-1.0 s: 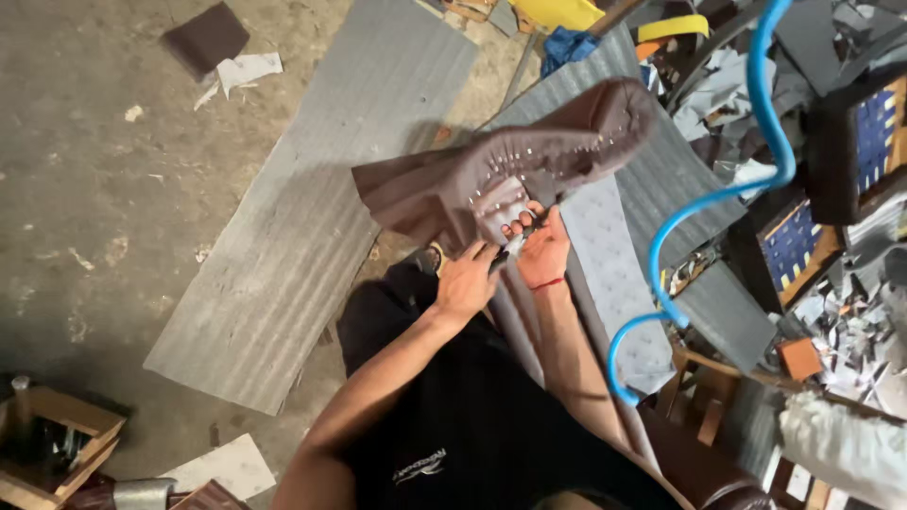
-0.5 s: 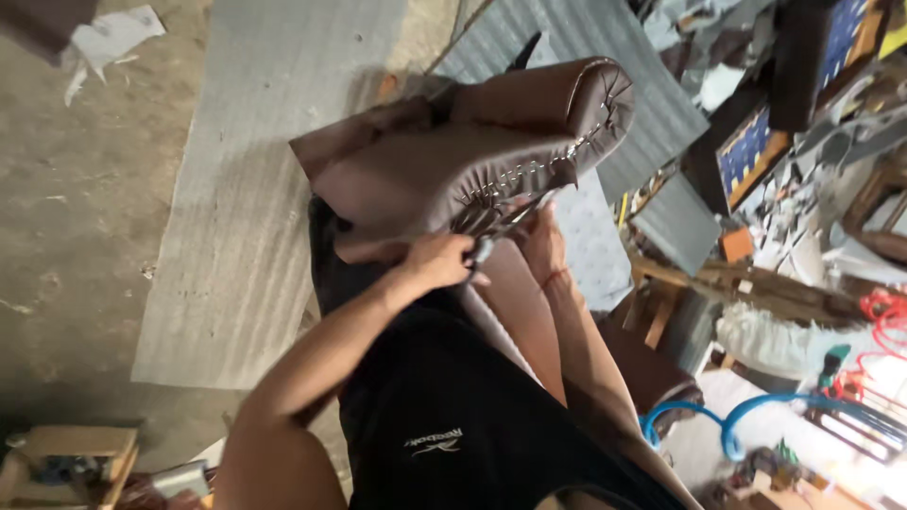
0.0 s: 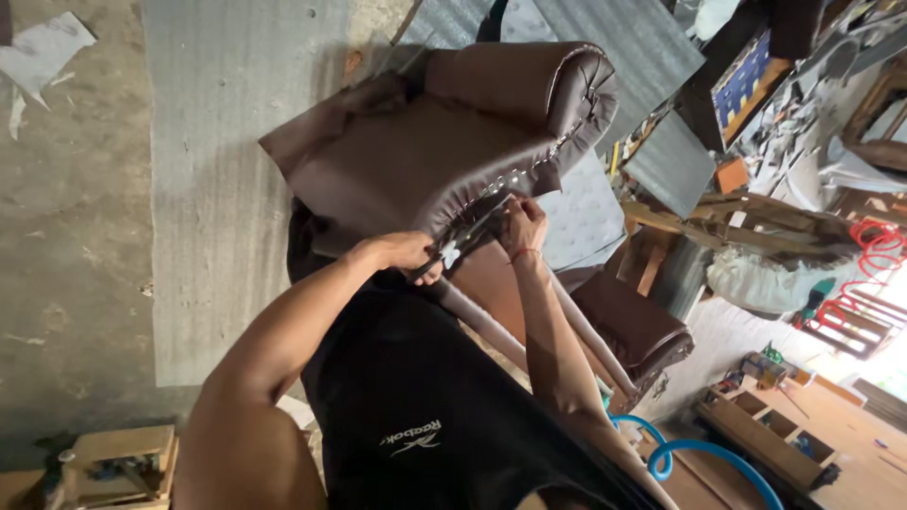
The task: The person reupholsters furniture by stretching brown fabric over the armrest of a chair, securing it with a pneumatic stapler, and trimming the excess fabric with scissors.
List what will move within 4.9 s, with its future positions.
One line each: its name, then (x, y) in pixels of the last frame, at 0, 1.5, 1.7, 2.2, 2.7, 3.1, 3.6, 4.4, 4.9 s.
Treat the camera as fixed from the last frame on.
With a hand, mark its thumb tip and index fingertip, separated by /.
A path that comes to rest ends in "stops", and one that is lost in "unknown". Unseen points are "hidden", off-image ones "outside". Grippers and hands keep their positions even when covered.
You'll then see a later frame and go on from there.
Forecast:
large black-handled scissors: (455, 248) (489, 226) (492, 232) (499, 222) (505, 210) (507, 210) (513, 211) (458, 263) (391, 299)
dark brown fabric strip: (519, 197) (534, 189) (534, 185) (540, 186) (543, 192) (551, 179) (563, 191) hidden hidden
left hand: (439, 273)/(437, 275) (480, 256)/(479, 256) (484, 258)/(483, 257) (493, 250)/(490, 248) (508, 237)/(504, 240) (506, 235)/(503, 244) (515, 229)/(515, 238) (452, 290)/(449, 289) (415, 330)/(388, 330)
right hand: (512, 195)/(509, 204) (555, 197)/(549, 198) (542, 176)/(544, 175) (544, 181)/(545, 183) (548, 187)/(549, 186) (568, 184)/(567, 177) (571, 176)/(572, 175) (610, 222)/(610, 210) (487, 162)/(527, 144)

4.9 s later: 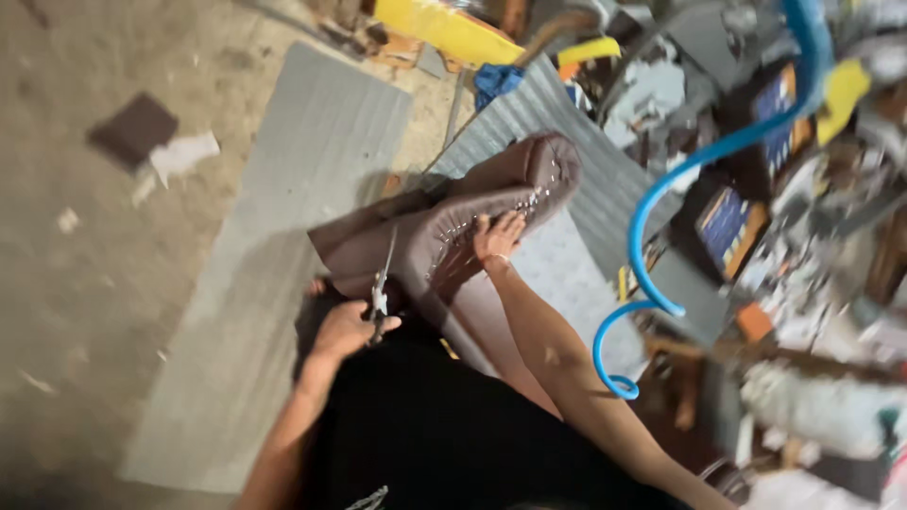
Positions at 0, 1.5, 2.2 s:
large black-handled scissors: (381, 292) outside outside
left hand: (397, 323)/(374, 329) outside outside
right hand: (480, 214)/(515, 208) outside outside

